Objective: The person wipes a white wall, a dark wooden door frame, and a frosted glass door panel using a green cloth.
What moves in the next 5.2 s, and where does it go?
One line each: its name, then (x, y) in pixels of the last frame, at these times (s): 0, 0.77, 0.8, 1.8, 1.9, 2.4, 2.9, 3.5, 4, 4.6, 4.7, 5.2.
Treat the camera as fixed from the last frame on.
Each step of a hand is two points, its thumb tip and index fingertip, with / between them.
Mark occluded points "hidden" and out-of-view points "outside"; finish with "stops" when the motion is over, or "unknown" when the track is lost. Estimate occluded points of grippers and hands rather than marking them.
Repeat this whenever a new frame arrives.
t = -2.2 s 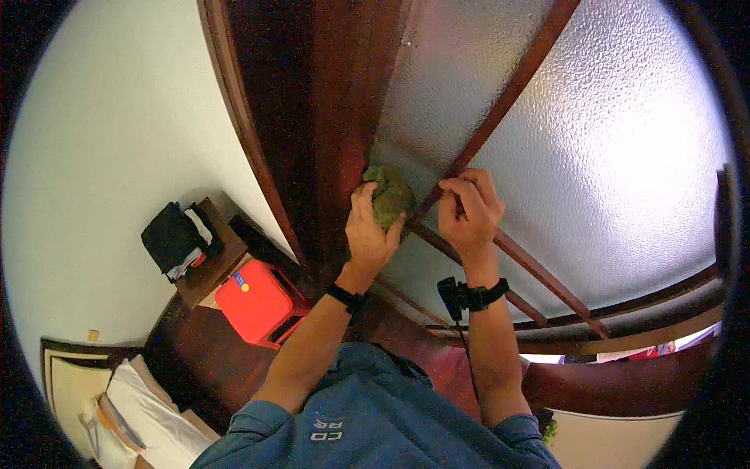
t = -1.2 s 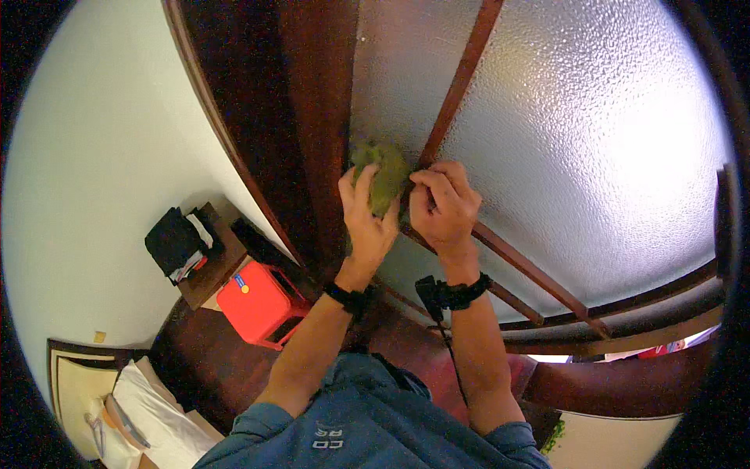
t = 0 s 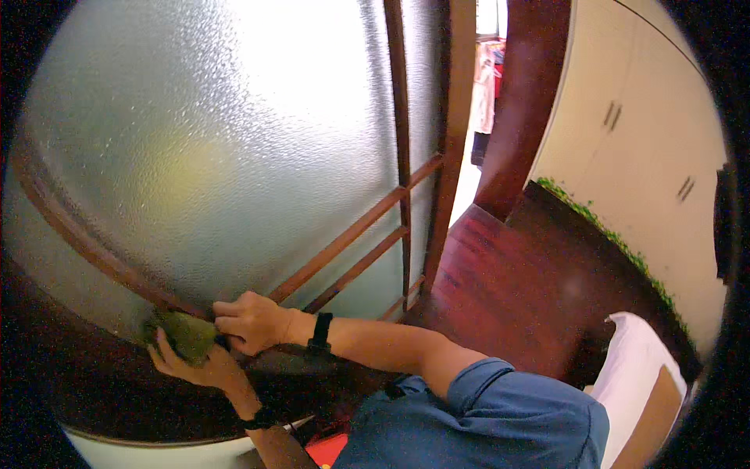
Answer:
green and black cloth: (183, 334) (88, 243) (88, 248) (70, 166) (62, 150) (132, 227) (209, 289) (183, 266) (87, 58) (173, 195) (188, 216) (239, 269)
left hand: (189, 333)/(159, 331) (98, 240)/(71, 218) (95, 236)/(71, 213) (70, 165)/(57, 113) (63, 145)/(49, 91) (161, 215)/(115, 192) (242, 268)/(200, 269) (215, 243)/(175, 239) unknown
right hand: (232, 332)/(228, 326) (282, 282)/(277, 281) (286, 280)/(280, 280) (293, 286)/(290, 286) (295, 287)/(292, 287) (292, 294)/(289, 287) (293, 293)/(287, 288) (294, 284)/(288, 285) (294, 289)/(289, 289) (291, 285)/(286, 285) (293, 286)/(286, 286) (293, 299)/(280, 290)

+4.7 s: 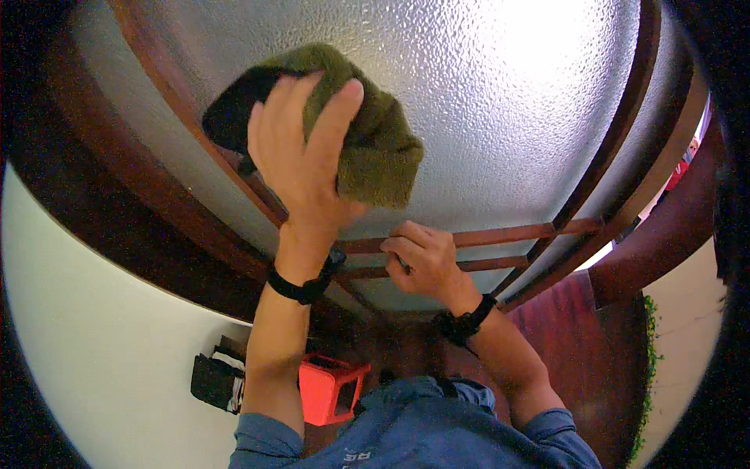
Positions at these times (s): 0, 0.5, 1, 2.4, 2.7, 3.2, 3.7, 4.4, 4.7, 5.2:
green and black cloth: (327, 125) (354, 205) (374, 228) hidden outside (352, 185) (394, 225) hidden (406, 50) (417, 230)
left hand: (389, 145)/(357, 82) (400, 228)/(386, 191) (389, 262)/(390, 215) (398, 246)/(393, 237) (390, 247)/(388, 239) (372, 260)/(370, 250) (385, 256)/(380, 248) (382, 254)/(385, 244) (378, 260)/(377, 246) (376, 257)/(375, 248)
right hand: (396, 250)/(390, 247) (387, 260)/(382, 245) (397, 301)/(401, 293) unknown

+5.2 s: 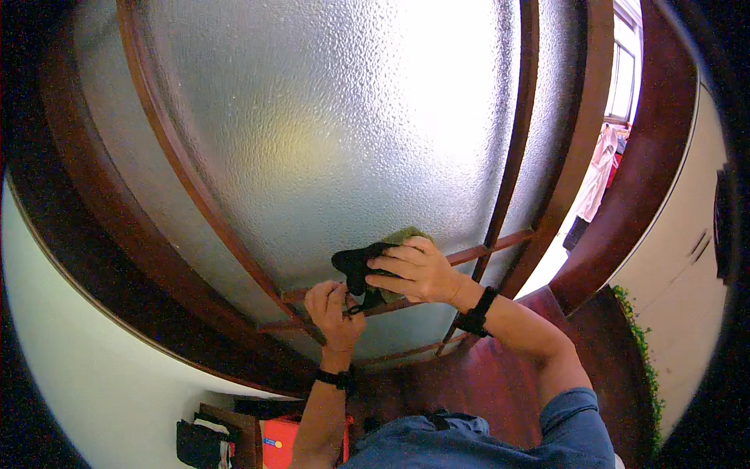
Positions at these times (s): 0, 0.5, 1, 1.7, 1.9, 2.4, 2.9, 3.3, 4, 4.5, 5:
green and black cloth: (375, 266) (404, 134) (399, 65) (397, 269) (398, 274) (446, 190) (484, 37) (442, 128) (444, 256) (428, 265) (315, 294)
left hand: (346, 296)/(345, 287) (349, 296)/(348, 290) (372, 300)/(373, 293) (362, 305)/(366, 294) (366, 309)/(364, 295) (363, 305)/(361, 296) (359, 307)/(364, 299) (356, 305)/(363, 296) (359, 301)/(363, 291) (359, 325)/(360, 315) (306, 345)/(298, 333)
right hand: (394, 284)/(371, 279) (427, 164)/(397, 139) (420, 91)/(396, 49) (416, 289)/(394, 278) (417, 291)/(395, 282) (460, 212)/(440, 202) outside (460, 149)/(438, 119) (450, 266)/(434, 258) (435, 287)/(417, 263) (318, 313)/(301, 302)

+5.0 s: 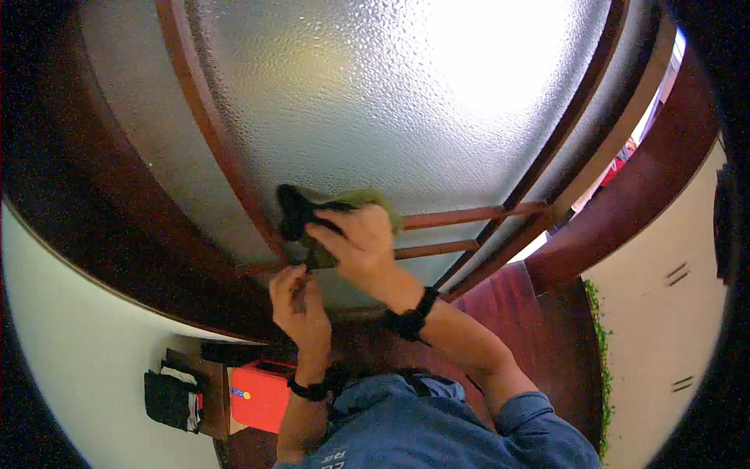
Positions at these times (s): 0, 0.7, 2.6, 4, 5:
green and black cloth: (332, 222) (324, 221) (295, 233) (286, 266) (399, 252)
left hand: (308, 282)/(302, 267) (325, 275)/(307, 268) (308, 284)/(301, 285) (292, 261)/(275, 258) (406, 241)/(379, 246)
right hand: (331, 244)/(314, 229) (319, 258)/(307, 236) (306, 258)/(284, 247) (445, 251)/(450, 242) (478, 234)/(478, 245)

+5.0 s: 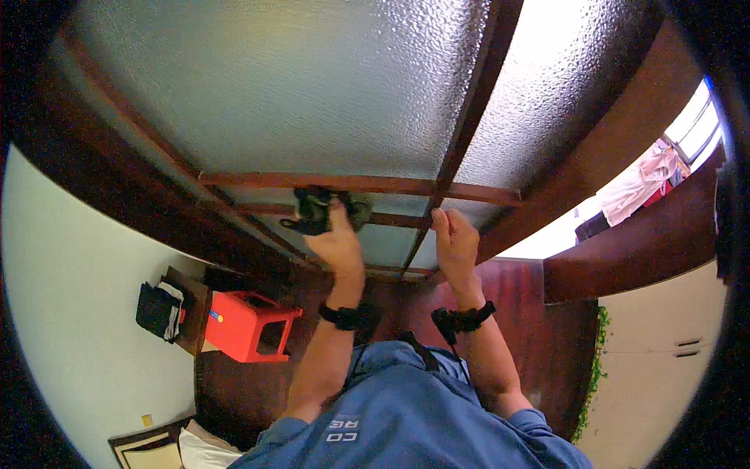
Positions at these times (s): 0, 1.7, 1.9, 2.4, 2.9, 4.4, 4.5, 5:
green and black cloth: (328, 210) (239, 205) (247, 206) (385, 216) (390, 214) (498, 83) (501, 84) hidden
left hand: (334, 200)/(311, 200) (244, 203)/(230, 201) (252, 204)/(244, 205) (399, 216)/(374, 203) (396, 217)/(378, 211) (507, 85)/(473, 28) (508, 79)/(472, 21) unknown
right hand: (435, 212)/(439, 226) (444, 218)/(449, 219) (435, 219)/(444, 218) (429, 230)/(424, 217) (435, 233)/(426, 219) (479, 222)/(486, 192) (503, 193)/(523, 139) unknown

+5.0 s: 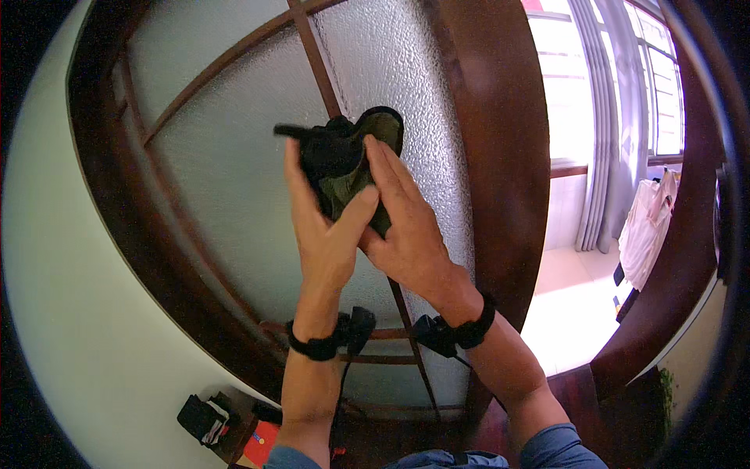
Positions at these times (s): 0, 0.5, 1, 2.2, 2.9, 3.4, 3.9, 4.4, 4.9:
green and black cloth: (349, 166) (372, 225) (388, 278) (396, 237) (409, 196) (419, 268) (430, 310) (409, 219) (424, 293)
left hand: (366, 179)/(306, 137) (386, 235)/(343, 200) (400, 288)/(362, 258) (411, 258)/(358, 212) (422, 246)/(378, 187) (437, 305)/(399, 267) (439, 332)/(417, 303) (411, 270)/(379, 226) (425, 332)/(403, 296)
right hand: (359, 220)/(375, 139) (390, 257)/(395, 200) (402, 308)/(408, 262) (423, 266)/(427, 212) (421, 233)/(423, 176) (433, 297)/(433, 262) (442, 337)/(442, 304) (411, 253)/(425, 203) (420, 327)/(440, 285)

